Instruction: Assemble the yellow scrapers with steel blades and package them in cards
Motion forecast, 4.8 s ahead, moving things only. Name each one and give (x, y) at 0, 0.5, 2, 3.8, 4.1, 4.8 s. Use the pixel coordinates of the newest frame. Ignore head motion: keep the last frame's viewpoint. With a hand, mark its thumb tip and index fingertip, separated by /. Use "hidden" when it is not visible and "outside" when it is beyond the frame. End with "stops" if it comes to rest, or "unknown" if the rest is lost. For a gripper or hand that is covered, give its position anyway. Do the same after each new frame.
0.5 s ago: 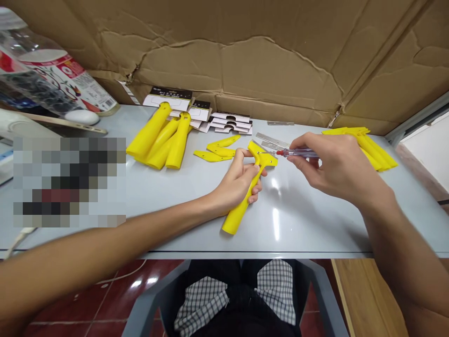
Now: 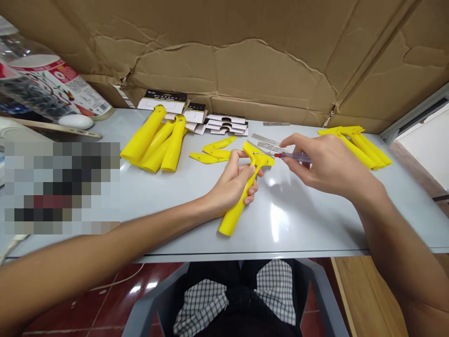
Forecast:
yellow scraper: (243, 191) (244, 189) (245, 175) (282, 129) (283, 130) (274, 133)
small clear-handled screwdriver: (288, 155) (300, 142) (301, 149) hidden hidden hidden
black and white packaging card: hidden hidden hidden (237, 124) (240, 96) (262, 160)
left hand: (260, 166)/(250, 160) (260, 166)/(254, 157) (258, 157)/(241, 142) (229, 126)/(227, 120) (227, 106)/(229, 103) (257, 166)/(243, 131)
right hand: (287, 159)/(278, 152) (301, 151)/(295, 147) (301, 151)/(304, 145) (275, 146)/(278, 144) (277, 143)/(279, 142) (275, 148)/(275, 147)

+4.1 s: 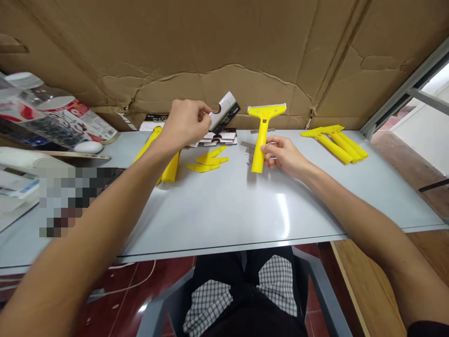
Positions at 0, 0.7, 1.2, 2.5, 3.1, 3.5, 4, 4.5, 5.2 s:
yellow scraper: (262, 137) (254, 140) (258, 137) (266, 136) (261, 144) (258, 142) (258, 147) (246, 166) (234, 196)
black and white packaging card: (224, 111) (248, 165) (247, 172) (243, 160) (240, 172) (242, 174) (244, 177) (245, 177) (238, 170)
left hand: (214, 121)/(215, 119) (241, 170)/(230, 141) (241, 177)/(238, 175) (242, 172)/(241, 165) (245, 171)/(239, 163) (246, 169)/(240, 166) (248, 172)/(240, 168) (248, 173)/(241, 167) (240, 163)/(226, 156)
right hand: (258, 149)/(261, 147) (257, 153)/(257, 152) (257, 151)/(259, 150) (256, 151)/(256, 146) (251, 151)/(253, 149) (275, 131)/(278, 134) (274, 130)/(279, 135) (261, 144)/(272, 151) (248, 156)/(254, 158)

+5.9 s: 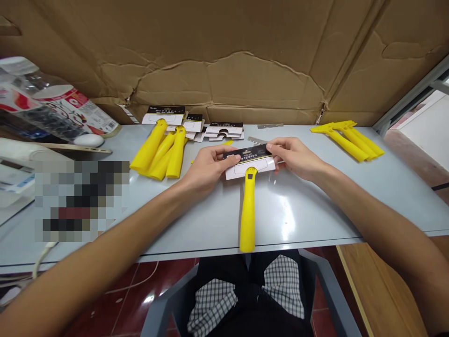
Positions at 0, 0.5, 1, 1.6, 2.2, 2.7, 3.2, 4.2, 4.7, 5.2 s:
yellow scraper: (250, 195) (263, 181) (261, 202) (262, 198) (261, 196) (261, 196) (261, 196) (257, 209) (198, 178) (139, 132)
black and white packaging card: (249, 161) (244, 153) (250, 172) (256, 167) (257, 166) (257, 166) (257, 166) (261, 169) (210, 146) (151, 105)
left hand: (247, 156)/(241, 153) (235, 153)/(228, 145) (241, 169)/(244, 166) (253, 170)/(251, 164) (240, 200)/(240, 179) (238, 198)/(236, 177) (238, 194)/(236, 174) (263, 187)/(260, 178) (207, 168)/(208, 154) (157, 119)/(146, 108)
right hand: (261, 144)/(265, 152) (252, 185)/(256, 179) (253, 205)/(272, 204) (253, 187)/(279, 190) (279, 189)/(284, 165) (276, 190)/(282, 166) (276, 190)/(284, 166) (282, 188)/(282, 174) stops

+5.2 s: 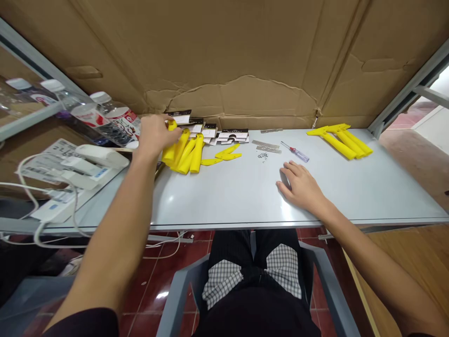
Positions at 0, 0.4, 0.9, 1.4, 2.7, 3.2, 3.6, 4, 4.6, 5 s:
yellow scraper: (170, 139) (167, 146) (166, 149) hidden (170, 146) stops
black and white packaging card: (178, 118) (182, 126) (179, 126) hidden (179, 128) stops
yellow scraper body: (335, 142) (335, 142) (335, 142) (335, 142) (326, 135) (264, 181) (261, 190) stops
left hand: (183, 129)/(174, 121) (181, 137)/(178, 131) (187, 134)/(179, 138) unknown
right hand: (279, 182)/(279, 171) (279, 182)/(279, 171) (279, 182)/(278, 172) (279, 182)/(279, 173) (322, 130)/(332, 137) (252, 179)/(264, 176) (254, 183)/(265, 183) (275, 138)/(283, 147) (288, 145)/(289, 142) (288, 149)/(289, 142)

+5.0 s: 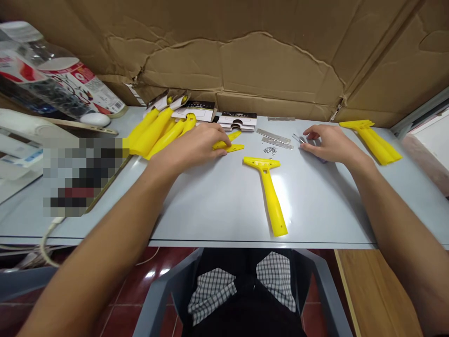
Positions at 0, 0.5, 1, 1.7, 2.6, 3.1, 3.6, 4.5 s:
steel blade: (277, 143) (277, 143) (276, 143) (270, 145) (270, 150) (269, 155) (265, 159) (267, 150)
left hand: (229, 150)/(230, 149) (231, 150)/(232, 146) (249, 157)/(250, 154) (251, 140)/(252, 137) (250, 149)/(252, 151) (250, 155)/(249, 156) (250, 168)/(251, 154) (254, 152)/(249, 141)
right hand: (302, 145)/(302, 136) (306, 147)/(305, 141) (290, 149)/(289, 148) (289, 147)/(291, 156) (288, 149)/(290, 157) (286, 152)/(287, 159) (282, 156)/(286, 163) (277, 152)/(283, 160)

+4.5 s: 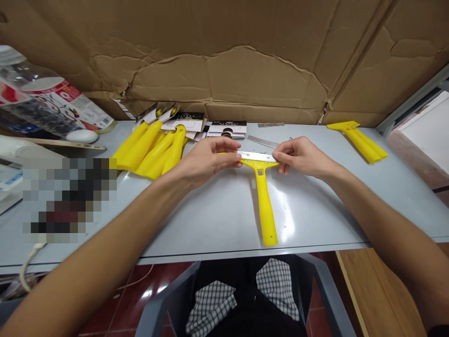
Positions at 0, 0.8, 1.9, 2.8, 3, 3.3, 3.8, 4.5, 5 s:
steel blade: (256, 156) (255, 156) (253, 155) (255, 154) (255, 154) (255, 154) (268, 155) hidden hidden
yellow plastic cover plate: hidden hidden hidden (228, 156) (223, 152) (224, 138) (252, 150) (256, 157) (256, 157)
yellow plastic cover plate: (184, 163) (184, 163) hidden hidden (185, 189) (170, 185) stops
left hand: (245, 159)/(239, 149) (241, 154)/(236, 147) (237, 154)/(234, 144) (227, 157)/(233, 154) (222, 151)/(233, 143) (219, 129)/(222, 125) (239, 143)/(236, 141) (247, 157)/(239, 148) (245, 158)/(234, 147)
right hand: (267, 158)/(274, 165) (264, 157)/(268, 158) (269, 158)/(268, 156) (271, 157)/(272, 153) (269, 157)/(272, 154) (268, 157)/(273, 153) (270, 156)/(272, 152) (270, 155)/(270, 153) (271, 149)/(268, 151)

